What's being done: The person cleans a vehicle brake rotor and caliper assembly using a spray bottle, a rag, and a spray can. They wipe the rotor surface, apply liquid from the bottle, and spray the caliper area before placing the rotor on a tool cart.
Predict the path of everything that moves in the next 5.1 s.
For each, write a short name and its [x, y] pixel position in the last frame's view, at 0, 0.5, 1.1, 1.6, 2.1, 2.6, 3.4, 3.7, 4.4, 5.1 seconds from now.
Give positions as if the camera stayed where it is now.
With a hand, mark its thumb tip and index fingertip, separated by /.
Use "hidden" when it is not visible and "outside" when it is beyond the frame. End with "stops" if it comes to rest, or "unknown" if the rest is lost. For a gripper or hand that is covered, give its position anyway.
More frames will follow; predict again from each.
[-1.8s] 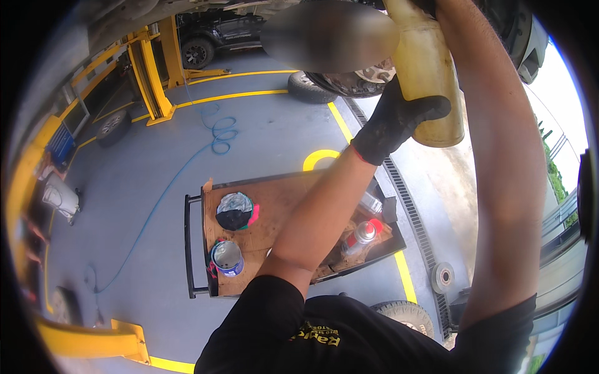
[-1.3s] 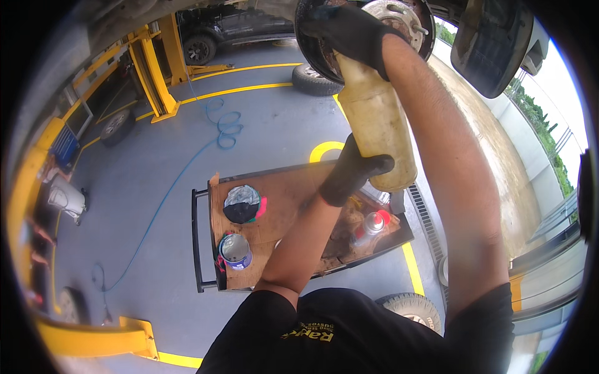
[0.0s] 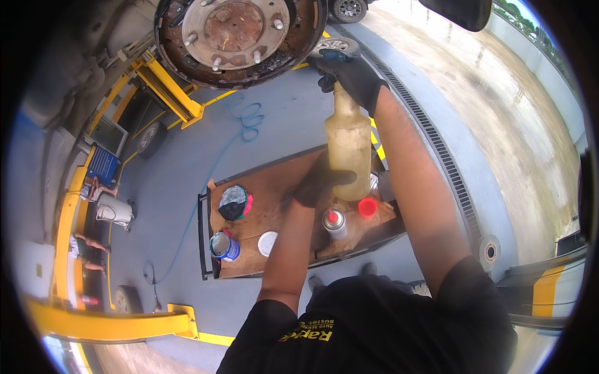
yellowish spray bottle with blue trigger: [347, 138] [361, 47] [351, 127] [294, 213] [316, 205] stops
yellow and black handled brush: [336, 191] [336, 191] [336, 191] [328, 178] [339, 118] [156, 1] hidden hidden hidden [152, 22]
left hand: [357, 177]/[356, 142] [384, 94]/[378, 60] [363, 159]/[348, 117] [316, 219]/[292, 208] [333, 214]/[319, 199] [297, 237]/[281, 212] [211, 254]/[205, 259] [215, 257]/[212, 264] stops
right hand: [318, 61]/[318, 72] outside [331, 62]/[325, 34] [334, 187]/[333, 183] [358, 104]/[358, 100] outside outside outside outside outside

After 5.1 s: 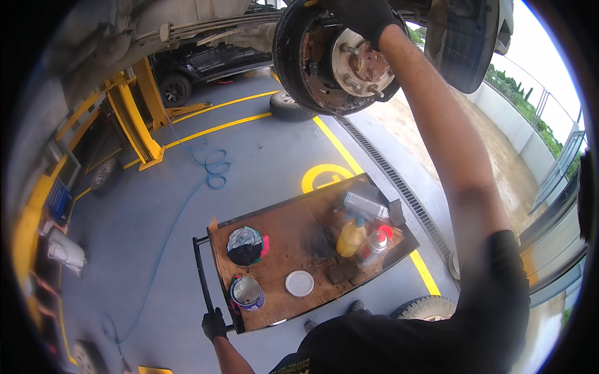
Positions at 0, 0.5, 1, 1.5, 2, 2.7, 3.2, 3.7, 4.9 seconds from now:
yellow and black handled brush: [312, 4] [311, 3] [311, 2] [310, 1] [289, 44] [297, 49] [303, 53] hidden [325, 71]
right hand: outside outside outside outside [294, 23]/[293, 16] [310, 11]/[313, 6] [292, 55]/[289, 44] [308, 55]/[304, 44] [314, 76]/[308, 64]

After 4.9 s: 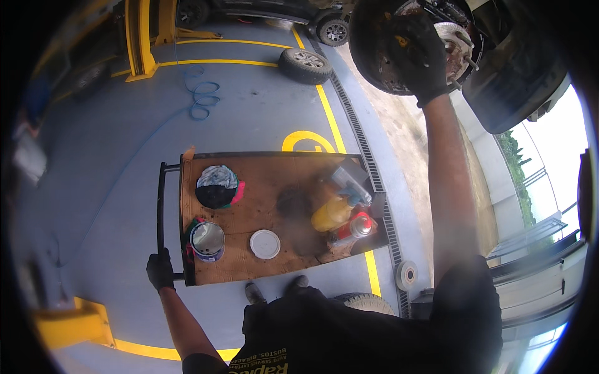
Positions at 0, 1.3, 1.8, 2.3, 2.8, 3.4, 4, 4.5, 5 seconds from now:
yellow and black handled brush: [402, 42] [381, 104] [398, 113] [417, 113] [492, 42] [470, 61] [450, 79] [454, 68] [423, 97]
left hand: [165, 248]/[163, 259] [160, 248]/[157, 261] [153, 247]/[153, 259] [151, 249]/[149, 257] [183, 283]/[183, 292] [222, 273]/[217, 266] [208, 283]/[203, 270] [219, 277]/[216, 264] [217, 272]/[212, 260]
right hand: [383, 41]/[385, 27] [374, 99]/[373, 90] [389, 116]/[389, 111] [411, 117]/[412, 113] [487, 54]/[490, 49] [479, 26]/[474, 17] [447, 67]/[453, 62] [448, 67]/[450, 66] [425, 83]/[430, 82]

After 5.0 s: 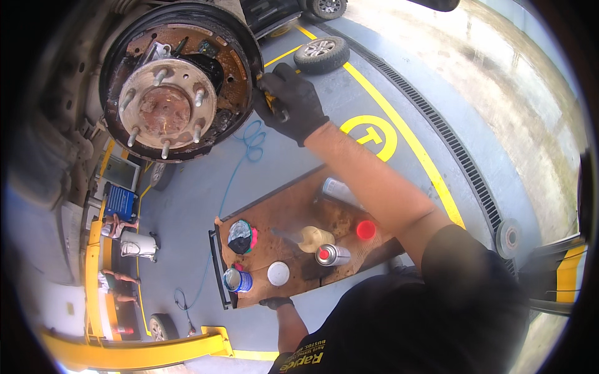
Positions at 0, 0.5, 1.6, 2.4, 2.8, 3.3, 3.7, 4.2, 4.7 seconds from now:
yellow and black handled brush: [270, 97] [280, 87] [282, 118] [291, 120] [310, 136] [280, 144] [295, 124] [283, 129] [247, 193]
dark crumpled rag: [296, 235] [296, 235] [296, 235] [296, 235] [296, 235] [311, 214] [297, 214] stops
left hand: [255, 297]/[260, 288] [258, 302]/[265, 294] [218, 285]/[224, 288] [229, 273]/[236, 280] [216, 248]/[211, 243] [326, 232]/[322, 213] [259, 245]/[251, 234] [234, 276]/[231, 278] [235, 273]/[236, 277]
right hand: [254, 82]/[257, 73] [261, 83]/[269, 83] [260, 110]/[267, 111] [269, 107]/[277, 112] [276, 116]/[281, 112] [249, 128]/[252, 125] [256, 112]/[260, 109] [264, 119]/[272, 118] [234, 180]/[231, 177]

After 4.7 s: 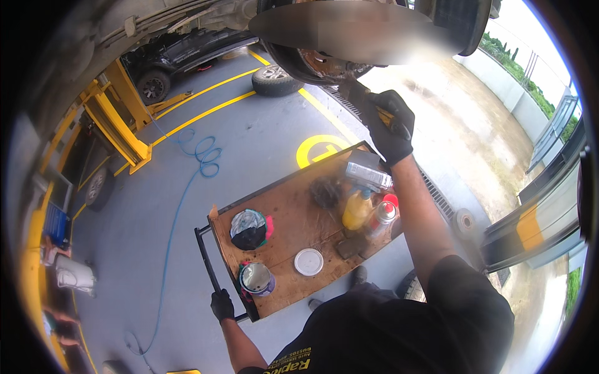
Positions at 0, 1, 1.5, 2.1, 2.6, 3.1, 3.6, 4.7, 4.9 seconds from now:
yellow and black handled brush: [382, 114] [377, 86] [358, 72] [338, 24] [343, 50] [335, 51] [374, 99] [388, 47] [414, 8]
left hand: [221, 290]/[222, 295] [221, 288]/[222, 295] [222, 288]/[223, 294] [222, 287]/[224, 294] [222, 287]/[223, 294] [222, 289]/[223, 296] [220, 288]/[222, 294] [314, 338]/[311, 348] [344, 328]/[336, 333]
right hand: [364, 104]/[364, 100] [362, 84]/[362, 75] [342, 70]/[341, 62] [319, 17]/[324, 5] [331, 47]/[328, 37] [319, 44]/[320, 37] [373, 100]/[365, 93] [382, 45]/[377, 30] [408, 4]/outside

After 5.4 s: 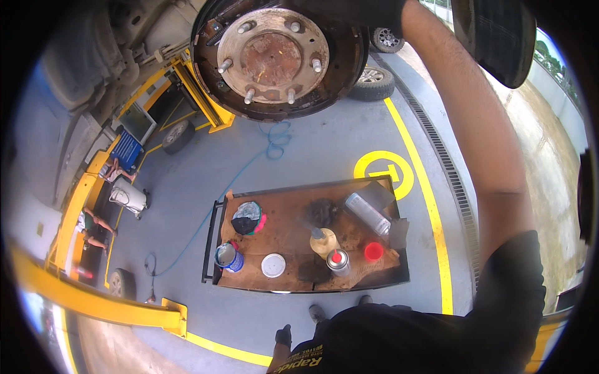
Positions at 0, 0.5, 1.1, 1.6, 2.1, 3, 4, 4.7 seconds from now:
yellow and black handled brush: hidden hidden hidden hidden [357, 64] [342, 53] [363, 69] [362, 67]
left hand: [289, 323]/[288, 332] [291, 320]/[288, 326] [279, 313]/[279, 320] [279, 314]/[277, 320] [273, 315]/[272, 322] [282, 325]/[279, 329] [133, 324]/[111, 289] [189, 296]/[176, 254]
right hand: [299, 0]/outside outside outside outside [335, 63]/[344, 53] [329, 50]/[338, 43] [341, 66]/[346, 57] [341, 59]/[344, 52]

